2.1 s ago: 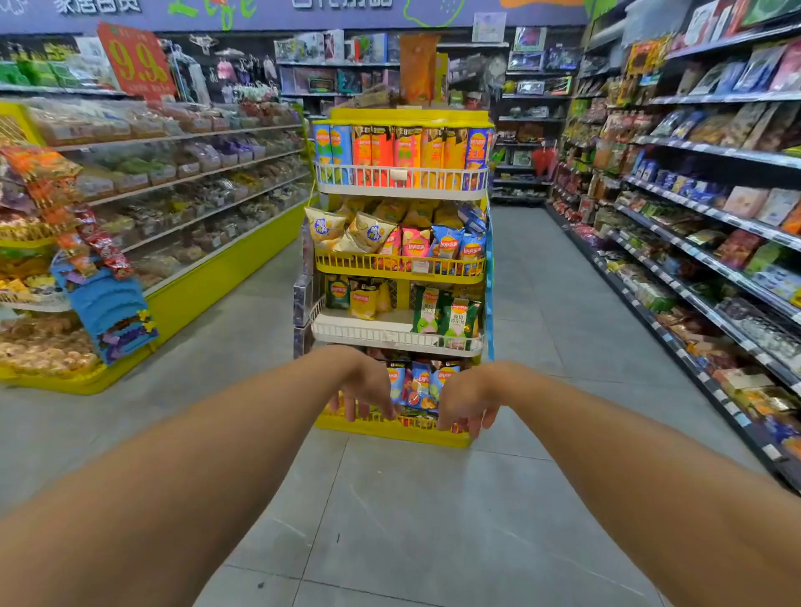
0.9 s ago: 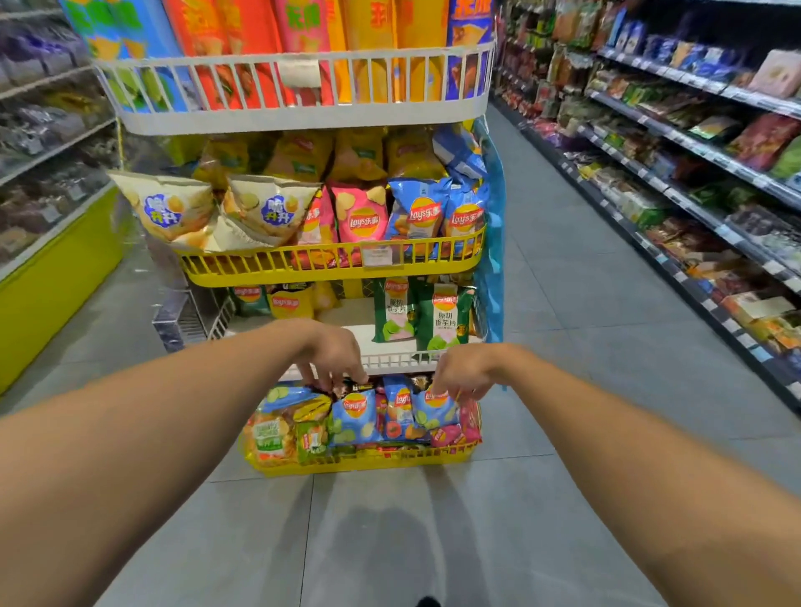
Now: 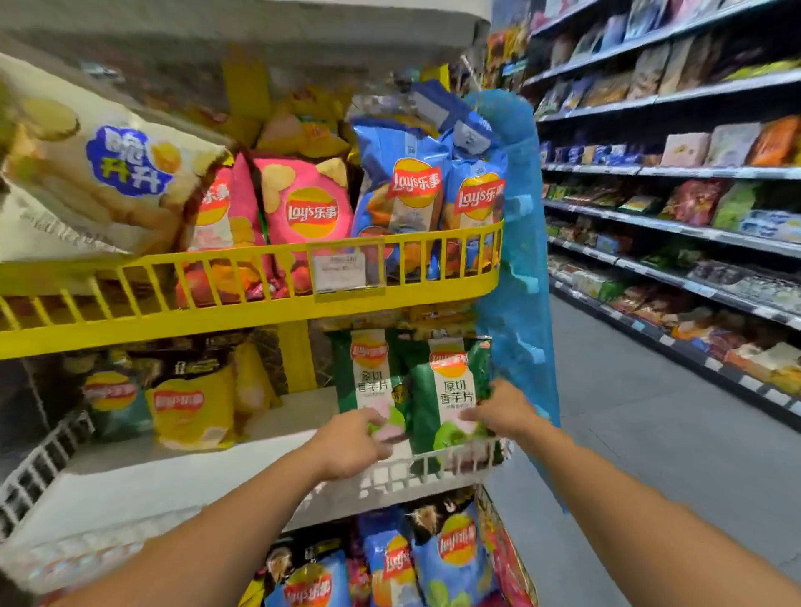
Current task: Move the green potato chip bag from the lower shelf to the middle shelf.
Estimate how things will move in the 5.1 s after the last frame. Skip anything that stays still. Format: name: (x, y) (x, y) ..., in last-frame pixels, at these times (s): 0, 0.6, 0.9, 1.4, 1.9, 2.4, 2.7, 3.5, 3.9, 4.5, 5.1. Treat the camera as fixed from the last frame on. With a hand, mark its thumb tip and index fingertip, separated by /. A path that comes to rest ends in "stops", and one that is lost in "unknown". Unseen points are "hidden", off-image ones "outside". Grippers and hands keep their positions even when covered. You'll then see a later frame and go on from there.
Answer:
green Lay's taro chip bag: (372, 382) (373, 394) (369, 389) (374, 397) (345, 361) (181, 408) (94, 423) (86, 428) (112, 421) (114, 410) (103, 372)
green Lay's taro chip bag: (451, 394) (447, 405) (443, 404) (439, 410) (435, 379) (353, 387) (307, 391) (292, 409) (269, 411) (263, 419) (214, 410)
left hand: (391, 447)/(383, 421) (397, 428)/(336, 378) (387, 412)/(351, 398) (392, 427)/(375, 402) (357, 383)/(341, 370) (196, 447)/(171, 401) (108, 466)/(86, 419) (81, 468)/(55, 434) (84, 454)/(32, 415) (133, 472)/(141, 396) (83, 557)/(84, 517)
right hand: (459, 418)/(472, 405) (444, 434)/(458, 416) (448, 431)/(455, 399) (446, 432)/(439, 413) (429, 404)/(432, 370) (344, 415)/(360, 379) (298, 421)/(316, 381) (283, 442)/(302, 392) (257, 442)/(278, 393) (254, 451)/(272, 398) (198, 449)/(236, 397)

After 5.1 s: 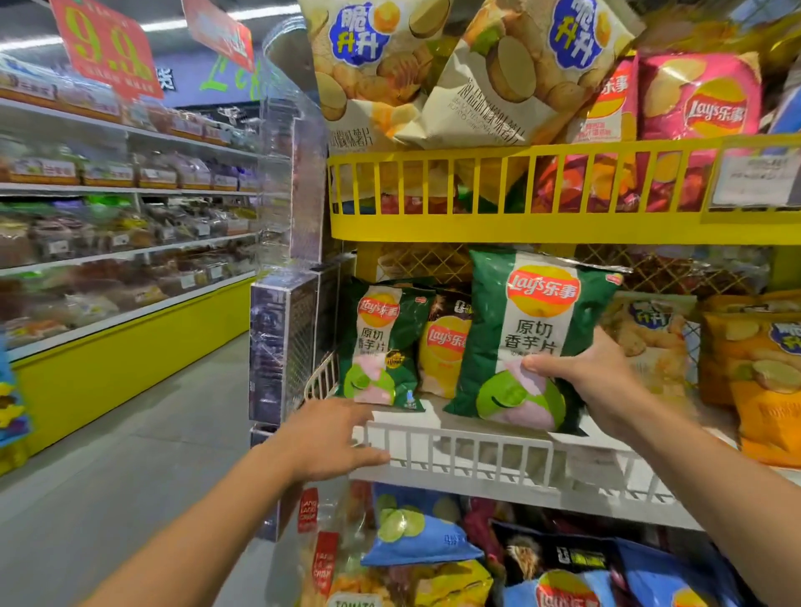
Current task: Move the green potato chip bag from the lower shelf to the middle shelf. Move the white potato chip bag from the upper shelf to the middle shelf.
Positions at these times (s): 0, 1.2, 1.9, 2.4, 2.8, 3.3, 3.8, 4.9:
green Lay's taro chip bag: (532, 338) (369, 368) stops
white potato chip bag: (526, 69) (526, 69) (526, 69) (526, 69) (526, 69) (526, 69) (526, 69) (497, 23)
left hand: (390, 451)/(377, 420) (372, 465)/(355, 441) (375, 465)/(361, 442) (399, 409)/(388, 390) (441, 287)/(429, 275) (399, 166)/(379, 169) (374, 74)/(332, 85) (394, 133)/(338, 105)
right hand: (515, 374)/(539, 336) (389, 361)/(433, 327) (378, 408)/(352, 348) (435, 375)/(435, 336) (498, 284)/(488, 265) (525, 150)/(528, 149) (514, 98)/(549, 98) (467, 68)/(486, 54)

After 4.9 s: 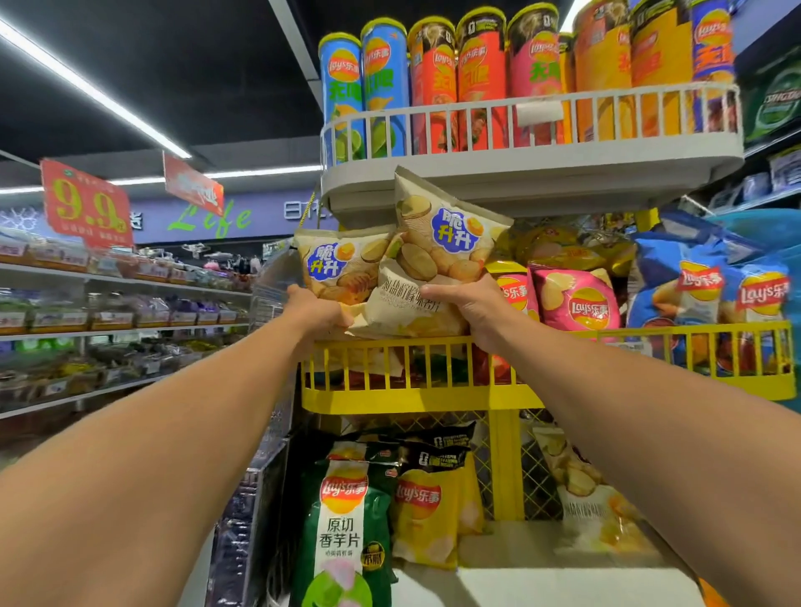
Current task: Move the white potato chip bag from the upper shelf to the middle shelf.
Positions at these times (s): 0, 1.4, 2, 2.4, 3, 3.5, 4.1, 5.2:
white potato chip bag: (340, 275) (361, 240) (409, 397) (478, 466) (517, 489) (522, 497) (527, 490) (649, 492)
white potato chip bag: (432, 260) (478, 213) (651, 368) outside (652, 494) (611, 500) (611, 518) hidden
left hand: (360, 322)/(312, 294) (365, 265)/(321, 213) (420, 408)/(362, 350) (476, 490)/(423, 414) (523, 517)/(471, 457) (537, 509)/(481, 469) (547, 496)/(483, 466) (662, 491)/(596, 467)
right hand: (414, 290)/(427, 272) (479, 253)/(479, 230) (652, 423)/(645, 370) outside (663, 527)/(681, 490) (613, 524)/(625, 518) (631, 527)/(628, 475) (753, 563)/(782, 593)

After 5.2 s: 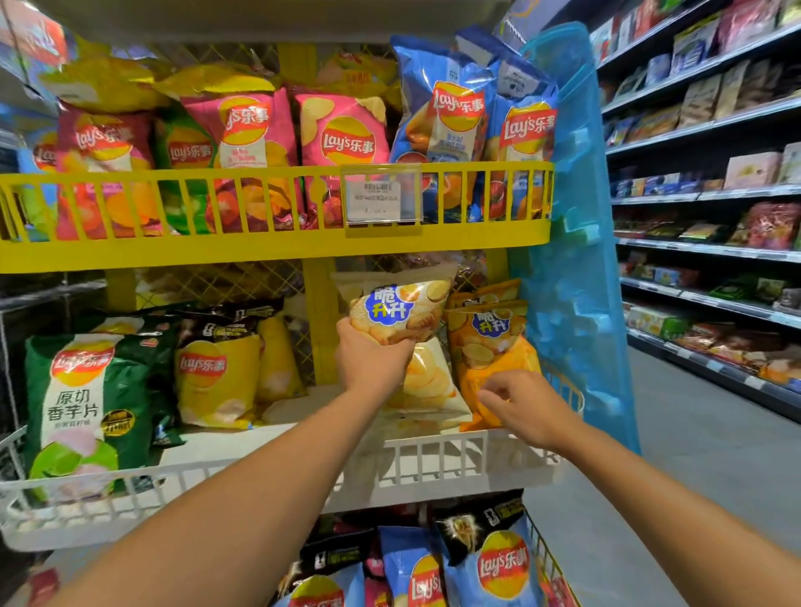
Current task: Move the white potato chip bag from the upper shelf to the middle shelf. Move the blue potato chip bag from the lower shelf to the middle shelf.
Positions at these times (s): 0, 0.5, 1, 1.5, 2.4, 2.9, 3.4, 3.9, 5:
white potato chip bag: (403, 340) (427, 378) (432, 381) (427, 378) (418, 385) (424, 376) stops
blue Lay's lime chip bag: (323, 578) (323, 578) (323, 578) (323, 578) (323, 578) (323, 578) (323, 578) (323, 578) outside
left hand: (411, 338)/(363, 323) (445, 387)/(379, 348) (432, 431)/(375, 368) (456, 425)/(399, 397) (441, 417)/(421, 342) (389, 454)/(391, 409) outside outside/(151, 555) (178, 572)/(170, 575)
right hand: (475, 391)/(493, 412) (474, 435)/(508, 445) (467, 383)/(477, 375) (423, 384)/(436, 364) (426, 428)/(424, 342) (451, 455)/(439, 423) outside outside outside

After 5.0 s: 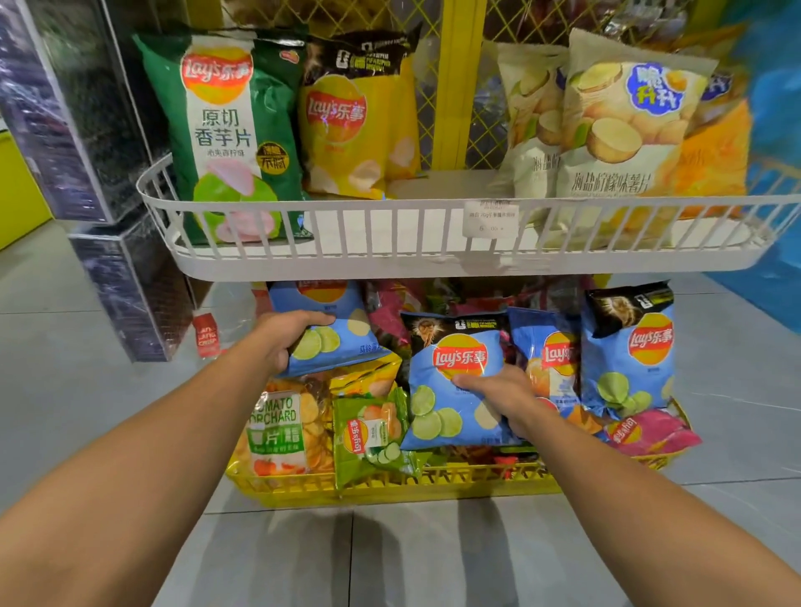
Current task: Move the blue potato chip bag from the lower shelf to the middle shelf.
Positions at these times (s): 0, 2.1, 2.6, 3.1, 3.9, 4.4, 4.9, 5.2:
blue Lay's lime chip bag: (458, 382) (484, 35) (462, 70) (468, 85) (468, 83) outside stops
blue Lay's lime chip bag: (323, 325) (246, 88) (263, 74) (284, 70) (301, 78) (400, 62) (428, 81) (446, 105)
left hand: (338, 319)/(324, 323) (259, 149)/(250, 104) (279, 139)/(267, 90) (297, 142)/(292, 93) (313, 134)/(299, 82) (432, 82)/(395, 68) (437, 117)/(429, 77) (448, 138)/(436, 137)
right hand: (452, 380)/(467, 380) (455, 75)/(481, 92) (476, 119)/(484, 119) (471, 150)/(479, 141) (469, 142)/(428, 92) (476, 134)/(460, 82) (516, 244)/(522, 211) (510, 261)/(517, 208)

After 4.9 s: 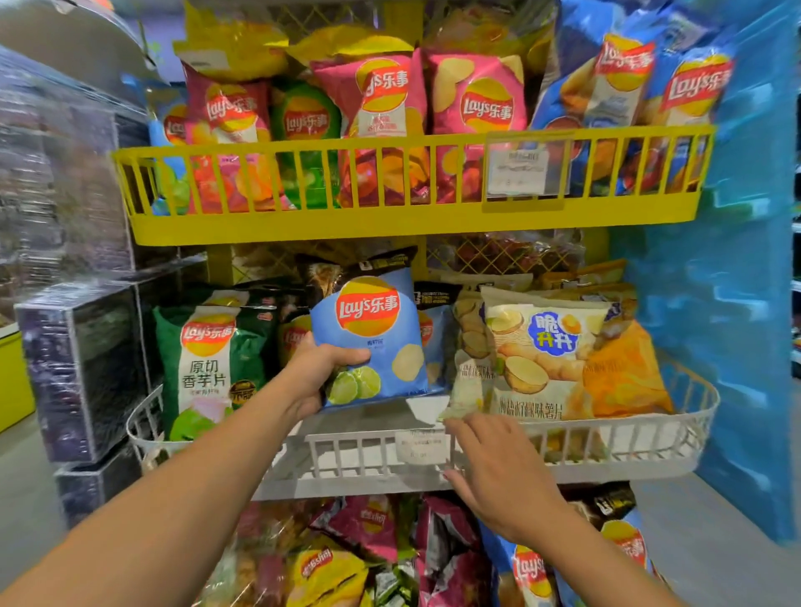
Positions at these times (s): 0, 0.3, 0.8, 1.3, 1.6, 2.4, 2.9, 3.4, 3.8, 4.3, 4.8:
blue Lay's lime chip bag: (367, 332) (391, 334) (404, 355) (414, 355) (416, 348) stops
blue Lay's lime chip bag: (611, 541) (611, 541) (611, 541) (611, 541) (611, 541) (611, 541) (611, 541) (615, 570) (625, 576) outside outside
blue Lay's tomato-and-meat chip bag: (519, 569) (519, 569) (519, 569) (519, 569) (519, 569) (519, 569) (519, 569) (532, 598) (521, 595) (528, 596) outside
left hand: (372, 360)/(366, 330) (390, 364)/(385, 357) (406, 387)/(402, 378) (413, 374)/(373, 302) (422, 409)/(438, 336) (460, 543)/(459, 490) outside outside outside outside outside
right hand: (444, 469)/(451, 432) (443, 484)/(447, 429) (440, 489)/(447, 431) (442, 490)/(448, 433) (446, 493)/(447, 429) (528, 506)/(518, 454) outside/(666, 595) (606, 595)/(619, 560) (611, 599)/(613, 564) outside/(644, 595) outside

